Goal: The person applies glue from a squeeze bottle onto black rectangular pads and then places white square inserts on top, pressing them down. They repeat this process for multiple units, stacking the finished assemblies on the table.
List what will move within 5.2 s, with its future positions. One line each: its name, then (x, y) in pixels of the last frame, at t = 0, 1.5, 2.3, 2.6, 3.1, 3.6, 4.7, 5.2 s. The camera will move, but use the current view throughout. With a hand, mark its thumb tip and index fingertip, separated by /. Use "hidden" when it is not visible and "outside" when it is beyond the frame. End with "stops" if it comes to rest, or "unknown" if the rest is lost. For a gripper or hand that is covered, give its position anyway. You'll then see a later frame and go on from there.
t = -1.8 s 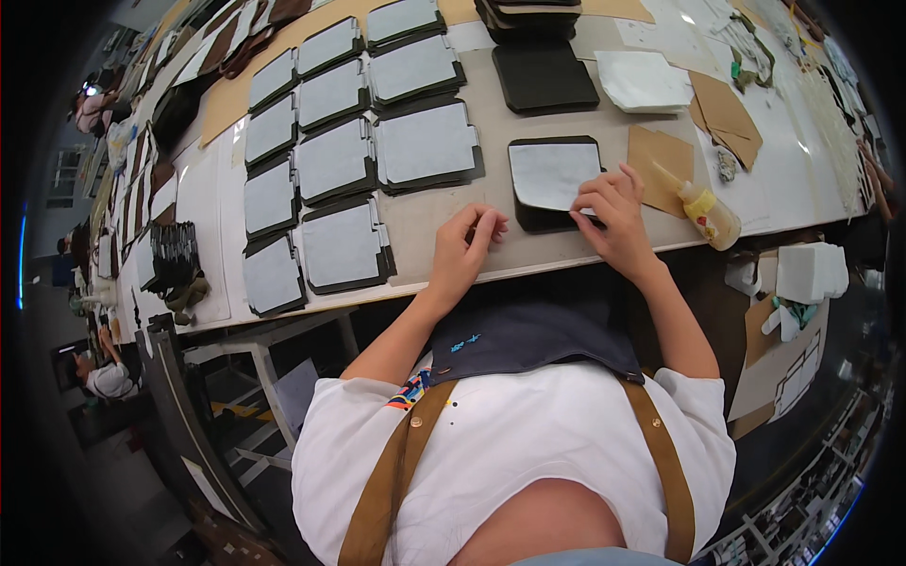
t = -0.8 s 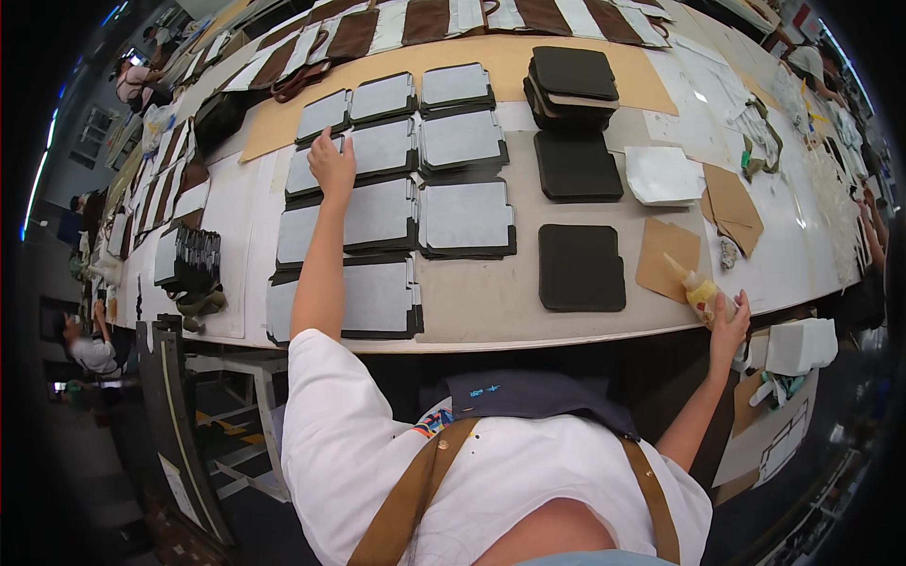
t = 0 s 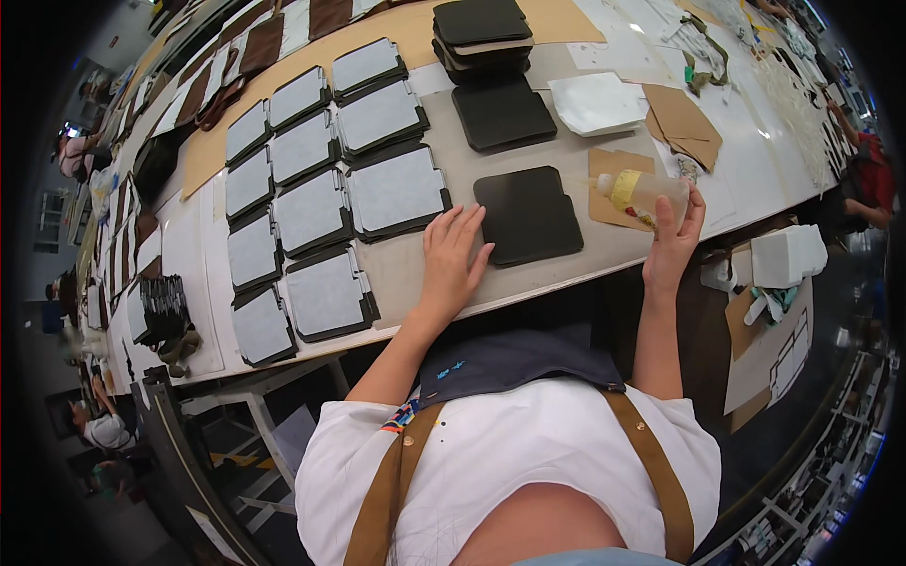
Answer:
glue squeeze bottle with yellow label: (647, 197) (567, 202) (532, 161) (533, 162) (548, 202) (637, 149) (634, 171) (645, 182)
left hand: (488, 247)/(482, 211) (475, 241)/(475, 212) (463, 234)/(462, 208) stops
right hand: (659, 198)/(682, 181) (561, 211)/(604, 180) (541, 169)/(556, 114) (543, 169)/(554, 115) (563, 205)/(567, 148) (656, 146)/(656, 124) (636, 177)/(654, 133) (645, 189)/(662, 143)

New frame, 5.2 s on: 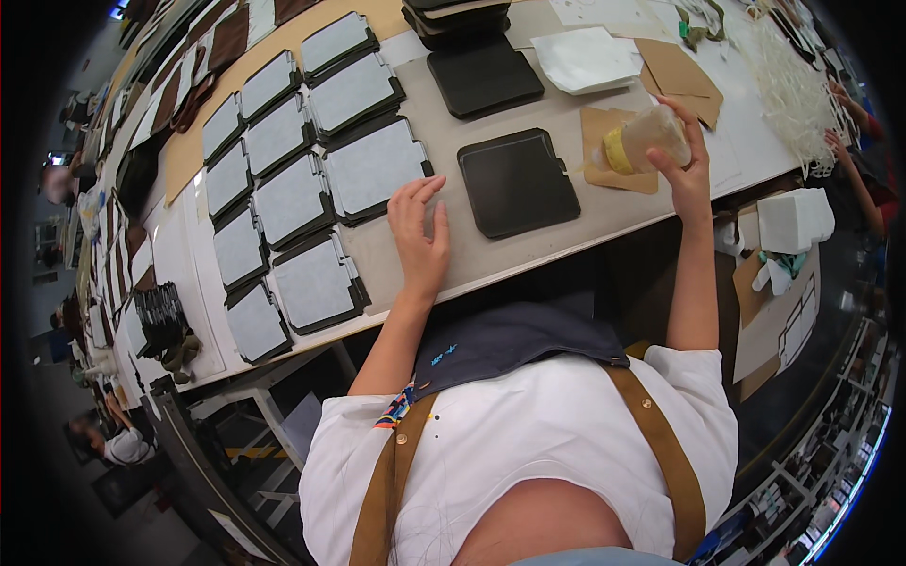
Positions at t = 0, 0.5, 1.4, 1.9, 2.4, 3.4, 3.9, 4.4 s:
glue squeeze bottle with yellow label: (644, 143) (640, 148) (652, 241) (617, 255) (558, 266) (637, 191) (676, 174) (677, 175)
right hand: (644, 150)/(661, 100) (642, 157)/(655, 106) (646, 245)/(694, 225) (602, 267)/(666, 240) (542, 290)/(608, 244) (662, 199)/(668, 183) (693, 179)/(716, 173) (567, 78)/(573, 80)

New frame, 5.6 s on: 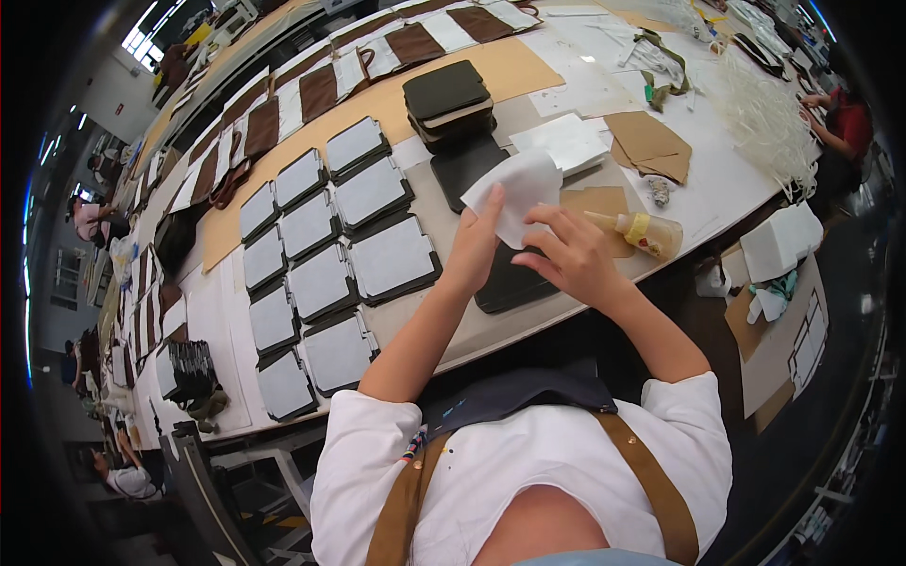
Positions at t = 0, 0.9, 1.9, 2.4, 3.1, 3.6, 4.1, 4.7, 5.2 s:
white square insert: (515, 191) (518, 265) (507, 260) stops
left hand: (502, 184)/(515, 182) (490, 281)/(474, 245) (482, 280)/(475, 259) (482, 281)/(475, 261) (481, 281)/(473, 260) (480, 281)/(473, 260) (478, 286)/(472, 262) (518, 286)/(503, 243) (525, 313)/(494, 256)
right hand: (532, 240)/(542, 226) (549, 246)/(551, 248) (534, 240)/(542, 234) (538, 246)/(536, 237) (538, 245)/(530, 233) (536, 247)/(529, 230) (542, 264)/(531, 231) (529, 274)/(525, 229) (539, 292)/(552, 233)

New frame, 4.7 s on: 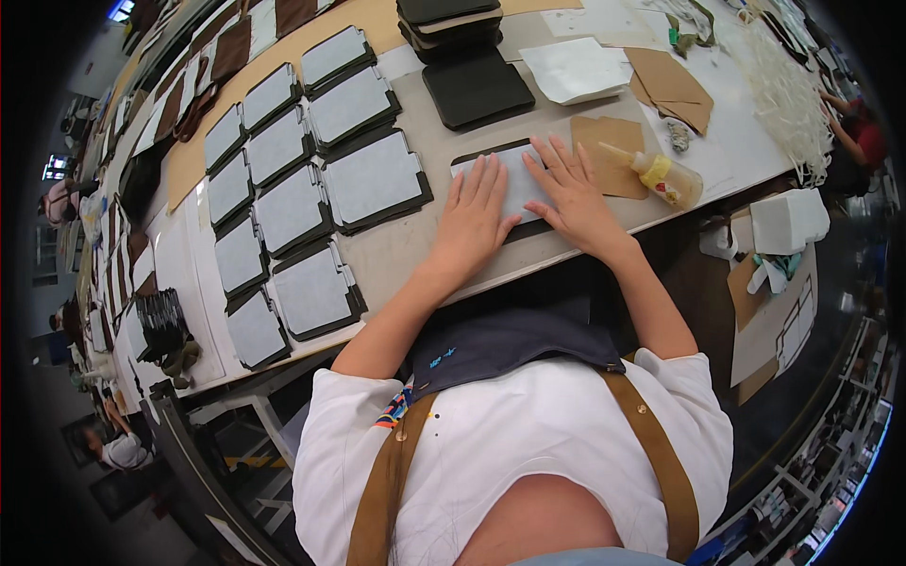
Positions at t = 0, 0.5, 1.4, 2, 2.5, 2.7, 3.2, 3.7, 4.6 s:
black rectangular pad: (507, 191) (507, 191) (507, 191) (510, 191) (506, 178) (503, 204) (487, 193) (435, 209) (449, 216)
white square insert: (510, 187) (506, 188) (501, 187) (503, 188) (496, 175) (498, 202) (477, 188) (424, 202) (436, 209)
left hand: (516, 216)/(502, 167) (522, 247)/(491, 180) (452, 249)/(452, 215) (440, 254)/(452, 228) (435, 204)/(462, 203) (464, 195)/(470, 193) (436, 186)/(441, 189) (384, 203)/(389, 200) (405, 208)/(410, 195)
right hand: (529, 204)/(530, 154) (540, 225)/(560, 161) (517, 231)/(517, 227) (517, 243)/(518, 241) (513, 214)/(516, 213) (526, 239)/(525, 237) (574, 175)/(579, 166) (573, 174)/(577, 171) (569, 173)/(570, 171)

